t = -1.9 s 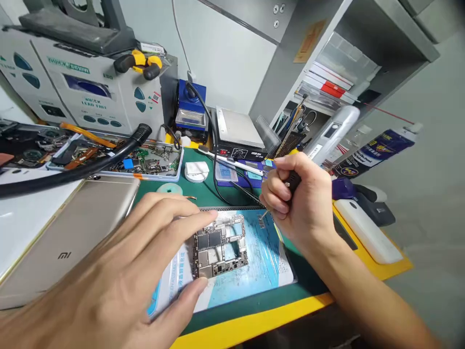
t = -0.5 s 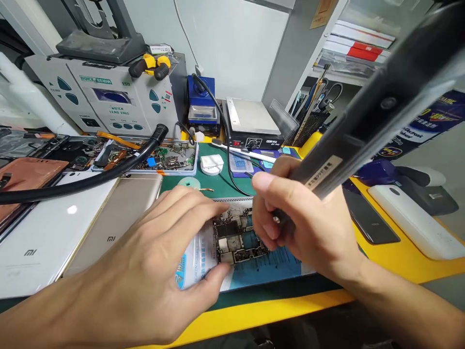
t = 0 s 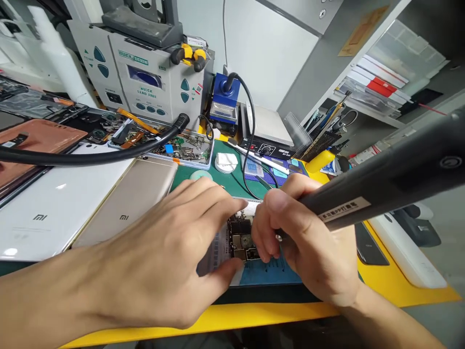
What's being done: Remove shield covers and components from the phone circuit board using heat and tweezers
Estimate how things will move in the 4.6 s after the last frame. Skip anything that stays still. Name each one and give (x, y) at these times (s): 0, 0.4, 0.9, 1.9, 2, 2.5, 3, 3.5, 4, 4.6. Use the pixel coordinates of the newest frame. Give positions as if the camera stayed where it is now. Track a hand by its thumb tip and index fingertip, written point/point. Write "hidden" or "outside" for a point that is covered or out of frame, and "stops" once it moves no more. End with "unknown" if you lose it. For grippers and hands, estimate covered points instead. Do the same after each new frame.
gray rotary grinding pen: (378, 186) (355, 183) (318, 192) (298, 206) (295, 210) (293, 204) (320, 209) (307, 226) hidden hidden
phone circuit board: (244, 238) (238, 238) (238, 245) (240, 249) (240, 249) (240, 250) (238, 243) (236, 244) (238, 248) (238, 249)
left hand: (231, 249)/(243, 229) (232, 252)/(241, 237) (231, 255)/(235, 241) (230, 257)/(230, 244) (231, 256)/(231, 243) (231, 256)/(232, 242) (218, 254)/(220, 245) (225, 251)/(222, 243) (226, 249)/(226, 239) (228, 249)/(230, 239)
right hand: (255, 189)/(292, 236) (236, 191)/(268, 234) (229, 187)/(249, 231) (226, 195)/(248, 243) (223, 194)/(246, 246) (219, 197)/(252, 250) (235, 203)/(273, 253) (223, 217)/(255, 263) (215, 231)/(253, 272) (212, 228)/(250, 277)

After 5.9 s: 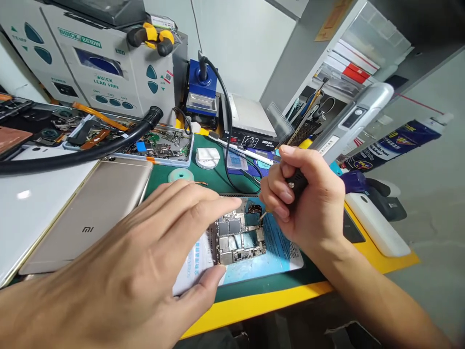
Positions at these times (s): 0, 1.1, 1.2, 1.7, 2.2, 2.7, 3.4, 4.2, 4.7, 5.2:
gray rotary grinding pen: (334, 139) (348, 115) (353, 116) (407, 134) (371, 140) (342, 150) hidden hidden (313, 165) (313, 165)
phone circuit board: (240, 238) (236, 236) (236, 236) (234, 235) (229, 232) (234, 232) (238, 234) (232, 236) stops
left hand: (214, 246)/(239, 205) (210, 247)/(234, 209) (210, 247)/(234, 210) (209, 246)/(230, 213) (201, 241)/(219, 206) (202, 244)/(228, 211) (210, 262)/(231, 219) (195, 251)/(228, 213) (168, 201)/(160, 179) unknown
right hand: (274, 139)/(296, 177) (301, 114)/(286, 152) (308, 109)/(290, 147) (368, 120)/(361, 129) (352, 123)/(346, 129) (334, 129)/(330, 133) (300, 163)/(306, 163) (351, 125)/(340, 127) (265, 148)/(270, 144) (264, 153)/(269, 145)

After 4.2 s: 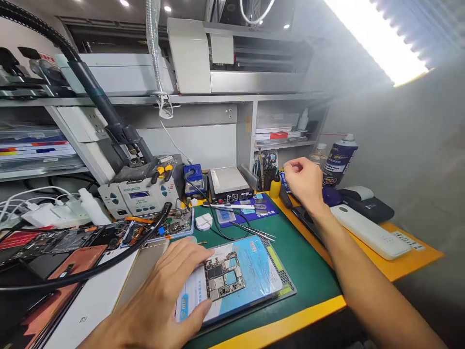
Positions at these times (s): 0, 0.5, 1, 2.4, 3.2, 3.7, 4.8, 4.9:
small white wipe: (204, 221) (204, 221) (204, 221) (207, 221) (205, 213) (205, 215) (220, 208) (220, 208)
left hand: (198, 291)/(211, 256) (176, 258)/(172, 248) unknown
right hand: (286, 168)/(283, 169) (240, 200)/(244, 196) (243, 203)/(246, 195) (243, 196)/(246, 193) (244, 196)/(248, 190) (243, 196)/(247, 190) (219, 206)/(219, 204) (219, 204)/(219, 204)

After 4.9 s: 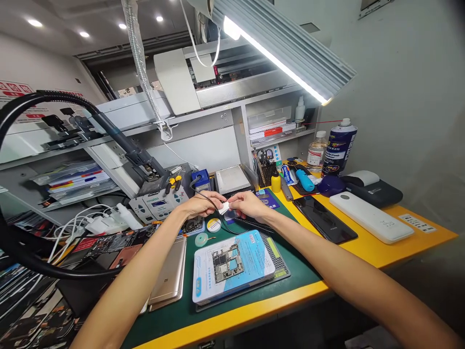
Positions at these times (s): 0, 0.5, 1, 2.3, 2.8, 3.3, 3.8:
perforated metal tweezers: (258, 227) (258, 227) (258, 227) (243, 209) (236, 193) (231, 212) (243, 200)
small white wipe: (224, 207) (213, 213) hidden (211, 213) stops
left hand: (225, 203)/(224, 203) (221, 209)/(218, 208) (226, 205)/(224, 202) (184, 225)/(182, 225) (204, 249)/(205, 245) (219, 280)/(217, 256) (216, 270)/(216, 250)
right hand: (222, 205)/(224, 204) (225, 202)/(228, 200) (227, 199)/(229, 198) (243, 217)/(252, 215) (228, 200)/(240, 198) (223, 228)/(237, 223) (231, 211)/(241, 212)

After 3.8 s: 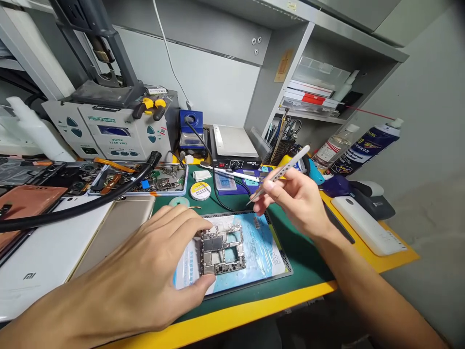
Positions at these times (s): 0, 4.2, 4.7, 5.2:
phone circuit board: (222, 250) (223, 230) (219, 220) (217, 225)
perforated metal tweezers: (280, 173) (286, 208) (285, 213) (284, 220)
right hand: (260, 184)/(266, 188) (240, 219)/(248, 210) (242, 221)/(242, 210) (236, 232)/(237, 217)

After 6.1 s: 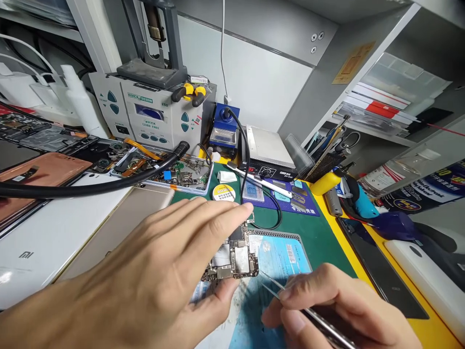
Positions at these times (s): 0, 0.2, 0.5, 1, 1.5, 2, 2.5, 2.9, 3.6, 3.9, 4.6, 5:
phone circuit board: (232, 252) (234, 253) (235, 255) (235, 258) (267, 297) (270, 234) (264, 246) (266, 250) (277, 288) (268, 247) (268, 273) (268, 274)
perforated metal tweezers: (317, 309) (308, 315) (310, 316) (317, 324) (366, 283) (361, 261) (336, 346) (322, 346) (380, 279) (377, 271) (369, 331) (358, 325)
left hand: (230, 259)/(253, 207) (229, 262)/(253, 213) (230, 263)/(253, 214) (230, 267)/(252, 216) (239, 280)/(305, 250) (250, 261)/(264, 205) (244, 265)/(262, 213) (241, 264)/(265, 216) (242, 292)/(294, 256) (260, 281)/(267, 204) (250, 288)/(279, 227) (249, 294)/(273, 226)

